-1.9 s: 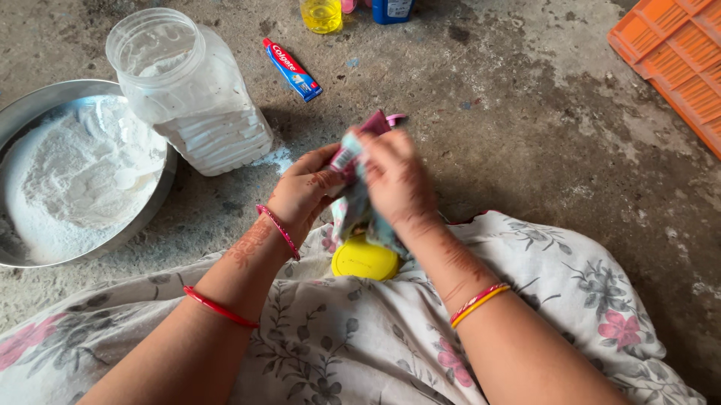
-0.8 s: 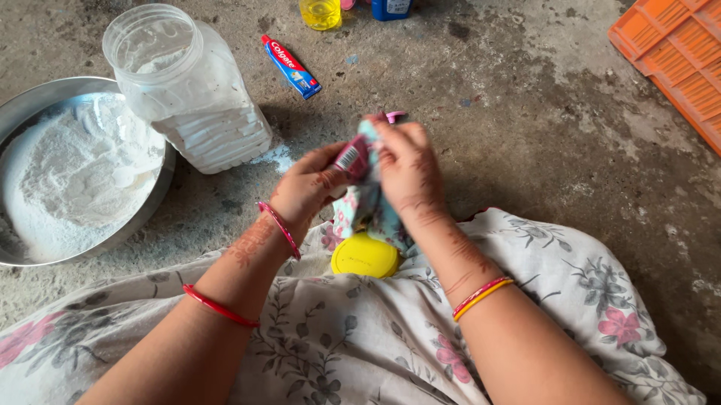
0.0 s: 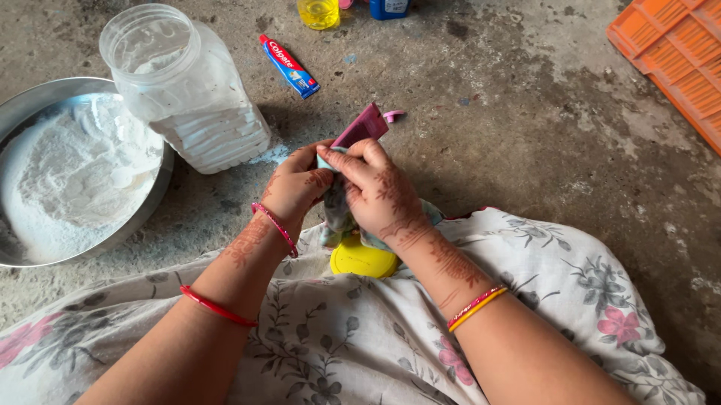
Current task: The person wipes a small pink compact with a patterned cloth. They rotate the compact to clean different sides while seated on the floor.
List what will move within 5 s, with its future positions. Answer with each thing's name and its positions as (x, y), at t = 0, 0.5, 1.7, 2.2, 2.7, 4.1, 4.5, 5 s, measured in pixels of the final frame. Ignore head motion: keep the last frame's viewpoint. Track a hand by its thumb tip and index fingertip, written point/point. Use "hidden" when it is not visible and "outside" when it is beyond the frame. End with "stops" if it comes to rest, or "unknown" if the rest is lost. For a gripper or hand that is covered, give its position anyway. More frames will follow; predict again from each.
dark pink cosmetic tube: (354, 135) (353, 135) (356, 132) (353, 132) (350, 136) (352, 136) (350, 151) (348, 151)
light blue floral cloth: (339, 205) (337, 206) (347, 202) (342, 204) (338, 205) (338, 203) (364, 204) (361, 204)
right hand: (350, 182)/(325, 153) (354, 186)/(323, 156) (364, 171)/(342, 138) (358, 175)/(336, 142) (356, 182)/(327, 149) (360, 181)/(330, 147) (376, 152)/(364, 113) (375, 158)/(361, 115)

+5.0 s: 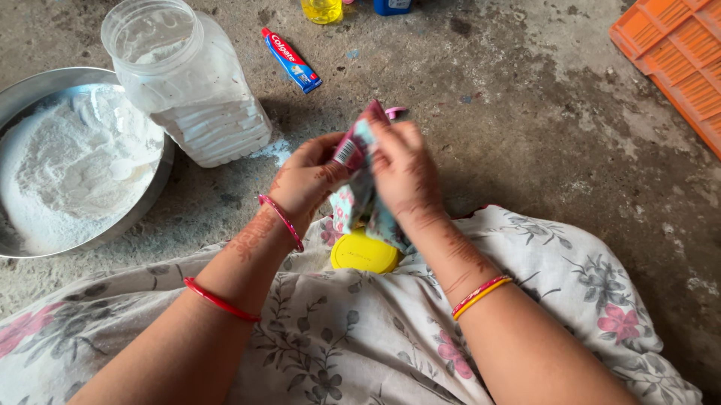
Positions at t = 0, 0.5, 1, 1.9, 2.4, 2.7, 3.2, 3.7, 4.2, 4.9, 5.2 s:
dark pink cosmetic tube: (354, 145) (354, 147) (360, 125) (363, 123) (363, 125) (358, 142) (358, 146) (353, 146) (352, 145) (360, 124) (361, 146)
light blue floral cloth: (366, 198) (364, 199) (352, 194) (352, 195) (348, 197) (365, 195) (365, 196) (361, 196) (360, 196) (346, 197) (368, 196)
right hand: (381, 152)/(369, 109) (377, 151)/(366, 115) (364, 159)/(348, 124) (366, 160)/(346, 127) (362, 163)/(342, 131) (375, 144)/(363, 109) (377, 145)/(364, 110) (371, 146)/(358, 114) (369, 146)/(358, 113) (361, 165)/(342, 134) (381, 141)/(373, 108)

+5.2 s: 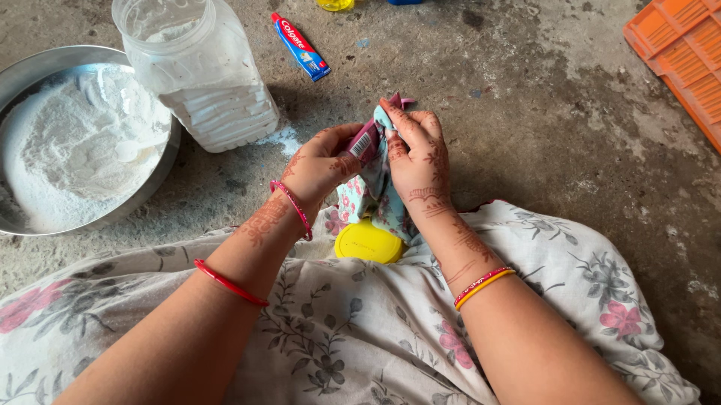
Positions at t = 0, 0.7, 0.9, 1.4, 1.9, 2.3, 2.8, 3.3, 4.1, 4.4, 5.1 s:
dark pink cosmetic tube: (368, 136) (363, 119) (360, 134) (366, 134) (366, 135) (361, 128) (359, 127) (359, 127) (364, 117) (360, 134) (364, 119)
light blue floral cloth: (374, 187) (347, 188) (366, 185) (372, 185) (374, 186) (362, 186) (361, 185) (360, 186) (347, 186) (367, 185) (346, 187)
left hand: (358, 164)/(364, 131) (346, 158)/(350, 122) (352, 163)/(359, 127) (354, 163)/(360, 129) (353, 165)/(360, 131) (349, 159)/(354, 123) (349, 161)/(354, 123) (349, 160)/(353, 123) (346, 158)/(348, 121) (352, 163)/(358, 128) (345, 162)/(350, 124)
right hand: (389, 131)/(382, 98) (363, 161)/(339, 128) (381, 138)/(370, 100) (388, 132)/(378, 96) (389, 130)/(379, 95) (378, 147)/(362, 110) (379, 145)/(362, 110) (380, 146)/(363, 110) (363, 160)/(344, 126) (382, 140)/(369, 101) (365, 163)/(339, 129)

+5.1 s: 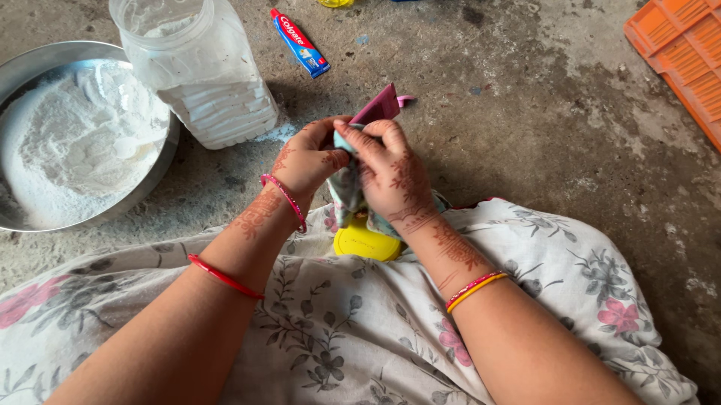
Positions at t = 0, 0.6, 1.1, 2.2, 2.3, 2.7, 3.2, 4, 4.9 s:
dark pink cosmetic tube: (365, 116) (367, 114) (367, 114) (362, 131) (361, 132) (360, 131) (361, 131) (365, 115) (365, 130)
light blue floral cloth: (347, 183) (357, 183) (356, 183) (368, 182) (367, 183) (367, 183) (366, 182) (346, 186) (370, 180)
right hand: (366, 159)/(340, 125) (373, 149)/(356, 113) (374, 149)/(355, 114) (386, 133)/(374, 97) (385, 140)/(371, 103) (386, 137)/(371, 100) (384, 138)/(370, 103) (368, 160)/(341, 125) (389, 129)/(380, 93)

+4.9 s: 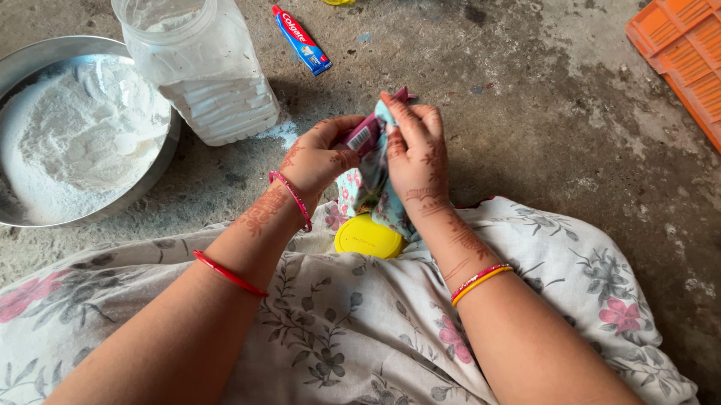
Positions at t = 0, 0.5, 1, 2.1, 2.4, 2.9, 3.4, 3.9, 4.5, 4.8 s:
dark pink cosmetic tube: (368, 128) (370, 129) (366, 128) (369, 130) (369, 115) (369, 114) (370, 114) (367, 121) (374, 111) (366, 129)
light blue floral cloth: (373, 179) (375, 179) (372, 180) (375, 180) (349, 183) (350, 184) (358, 182) (363, 182) (355, 182) (369, 178)
right hand: (392, 128)/(384, 92) (395, 126)/(385, 92) (388, 128)/(377, 95) (393, 126)/(384, 93) (366, 156)/(342, 126) (372, 159)/(345, 124) (374, 148)/(359, 115) (379, 147)/(363, 111) (373, 151)/(353, 117) (386, 132)/(375, 97)

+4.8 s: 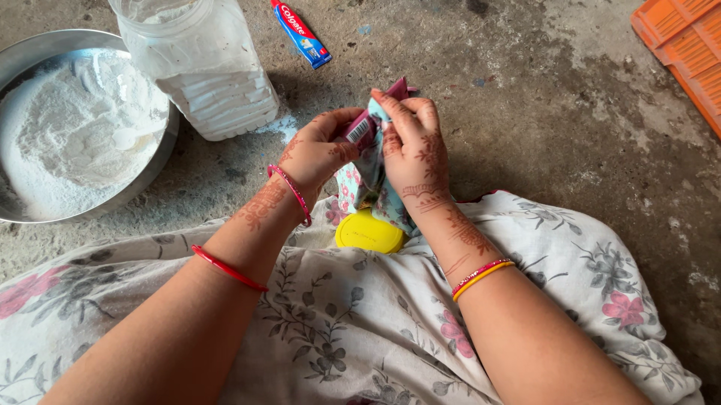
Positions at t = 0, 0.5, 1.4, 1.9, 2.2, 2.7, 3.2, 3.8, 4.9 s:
dark pink cosmetic tube: (366, 123) (363, 122) (368, 109) (372, 107) (367, 123) (370, 106) (367, 109) (367, 109) (366, 120)
light blue floral cloth: (370, 172) (369, 173) (347, 178) (357, 177) (371, 175) (351, 177) (345, 180) (351, 179) (370, 164)
left hand: (355, 151)/(363, 115) (354, 153)/(361, 114) (350, 149)/(353, 111) (354, 146)/(359, 108) (353, 153)/(361, 116) (350, 149)/(355, 109) (350, 149)/(354, 110) (348, 153)/(353, 113) (329, 99)/(370, 102)
right hand: (386, 125)/(375, 90) (391, 131)/(376, 92) (367, 155)/(339, 121) (376, 142)/(359, 108) (391, 123)/(380, 88) (372, 148)/(349, 115) (363, 153)/(340, 121) (377, 154)/(347, 117) (344, 167)/(367, 110)

